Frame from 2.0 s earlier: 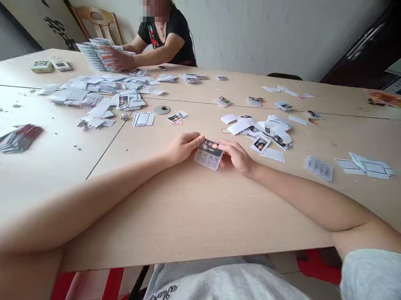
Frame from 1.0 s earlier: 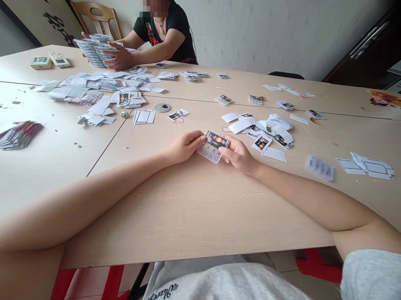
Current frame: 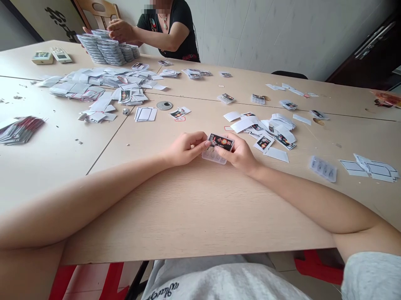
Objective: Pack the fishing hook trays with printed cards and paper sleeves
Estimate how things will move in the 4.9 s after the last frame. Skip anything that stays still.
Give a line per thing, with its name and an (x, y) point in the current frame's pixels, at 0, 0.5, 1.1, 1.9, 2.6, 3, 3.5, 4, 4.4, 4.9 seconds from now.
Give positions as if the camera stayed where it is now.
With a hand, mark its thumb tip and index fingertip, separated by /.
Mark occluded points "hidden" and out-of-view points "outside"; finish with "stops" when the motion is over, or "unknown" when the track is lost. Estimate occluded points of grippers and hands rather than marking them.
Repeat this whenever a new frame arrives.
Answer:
clear hook tray with printed card: (217, 148) (217, 148) (216, 147) (217, 152) (208, 151) (208, 151) (191, 107) (188, 104) (191, 86) (191, 86)
left hand: (211, 143)/(203, 151) (212, 143)/(203, 151) (212, 140)/(207, 150) (213, 146)/(206, 153) (199, 124)/(190, 142) (192, 119)/(191, 139) (200, 130)/(197, 141) (193, 134)/(190, 122) (198, 141)/(198, 133) (199, 147)/(203, 141)
right hand: (215, 149)/(218, 145) (215, 147)/(216, 143) (226, 142)/(215, 141) (220, 143)/(221, 152) (224, 139)/(221, 133) (208, 179)/(209, 180) (205, 165)/(211, 142) (185, 114)/(185, 113) (181, 111)/(193, 105) (220, 170)/(212, 153)

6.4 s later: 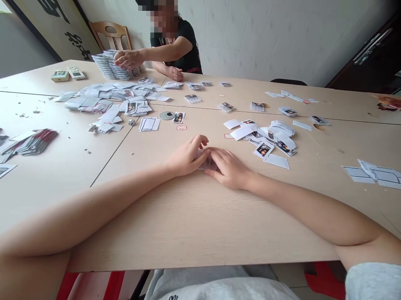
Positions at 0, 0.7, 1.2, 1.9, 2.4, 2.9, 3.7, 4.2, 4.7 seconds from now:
clear plastic hook tray: (206, 160) (216, 149) (210, 150) (216, 147) (213, 147) stops
left hand: (207, 152)/(208, 146) (211, 153)/(214, 159) (200, 146)/(201, 152) (204, 151)/(209, 153) (209, 148)/(206, 156) (202, 151)/(207, 152) (211, 149)/(204, 155) (210, 149)/(201, 155) (208, 152)/(197, 156)
right hand: (204, 170)/(199, 153) (209, 165)/(219, 135) (206, 166)/(215, 131) (223, 139)/(226, 147) (220, 141)/(220, 147) (218, 143)/(214, 148) (223, 143)/(217, 144) (222, 146)/(213, 138) (220, 145)/(213, 143)

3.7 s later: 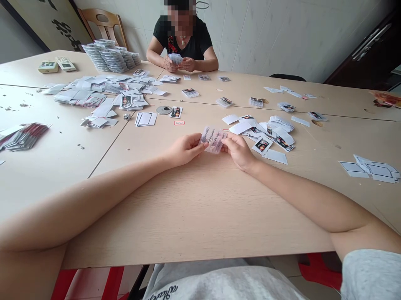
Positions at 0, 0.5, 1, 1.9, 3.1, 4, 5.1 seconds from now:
clear plastic hook tray: (213, 140) (212, 139) (212, 141) (207, 139) (201, 142) (203, 144) (202, 145)
left hand: (209, 144)/(202, 151) (209, 144)/(200, 151) (207, 147)/(196, 151) (205, 144)/(198, 138) (200, 146)/(192, 138) (208, 147)/(195, 140) (205, 147)/(195, 140)
right hand: (221, 139)/(216, 139) (221, 141)/(212, 133) (219, 140)/(211, 139) (217, 143)/(206, 138) (214, 146)/(211, 142) (213, 145)/(211, 150) (212, 149)/(212, 151)

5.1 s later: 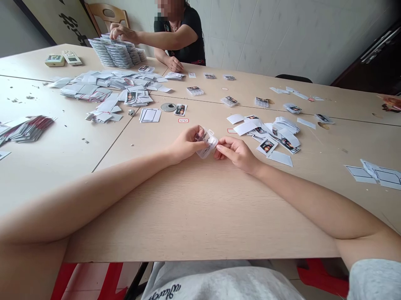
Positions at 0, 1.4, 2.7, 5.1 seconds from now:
clear plastic hook tray: (207, 143) (207, 143) (211, 141) (231, 135)
left hand: (209, 145)/(199, 138) (211, 147)/(200, 138) (214, 147)/(213, 141) (149, 90)/(144, 96)
right hand: (217, 147)/(216, 149) (217, 148)/(216, 150) (214, 152)/(212, 149) (237, 129)/(235, 132)

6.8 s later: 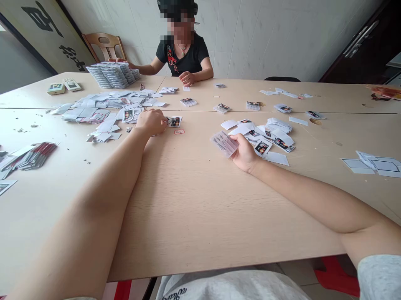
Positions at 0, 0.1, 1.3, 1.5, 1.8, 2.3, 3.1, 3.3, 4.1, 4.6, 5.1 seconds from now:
left hand: (166, 123)/(167, 124) (164, 121)/(166, 123) (208, 154)/(204, 150) (208, 153)/(204, 153) (198, 144)/(194, 145) (178, 121)/(169, 130) (167, 117)/(167, 119) (165, 110)/(161, 112) (164, 116)/(161, 119) (163, 119)/(157, 122) (157, 106)/(161, 123)

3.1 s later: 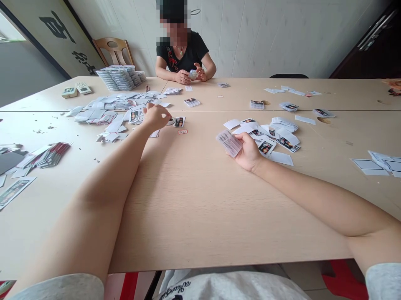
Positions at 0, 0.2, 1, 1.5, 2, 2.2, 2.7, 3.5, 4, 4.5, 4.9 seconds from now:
left hand: (170, 116)/(170, 119) (168, 110)/(165, 111) (167, 116)/(165, 119) (167, 119)/(161, 121) (160, 106)/(164, 122) (161, 105)/(165, 122) (162, 106)/(167, 122) (171, 111)/(175, 118) (174, 111)/(175, 119) (167, 113)/(166, 116) (166, 106)/(170, 119)

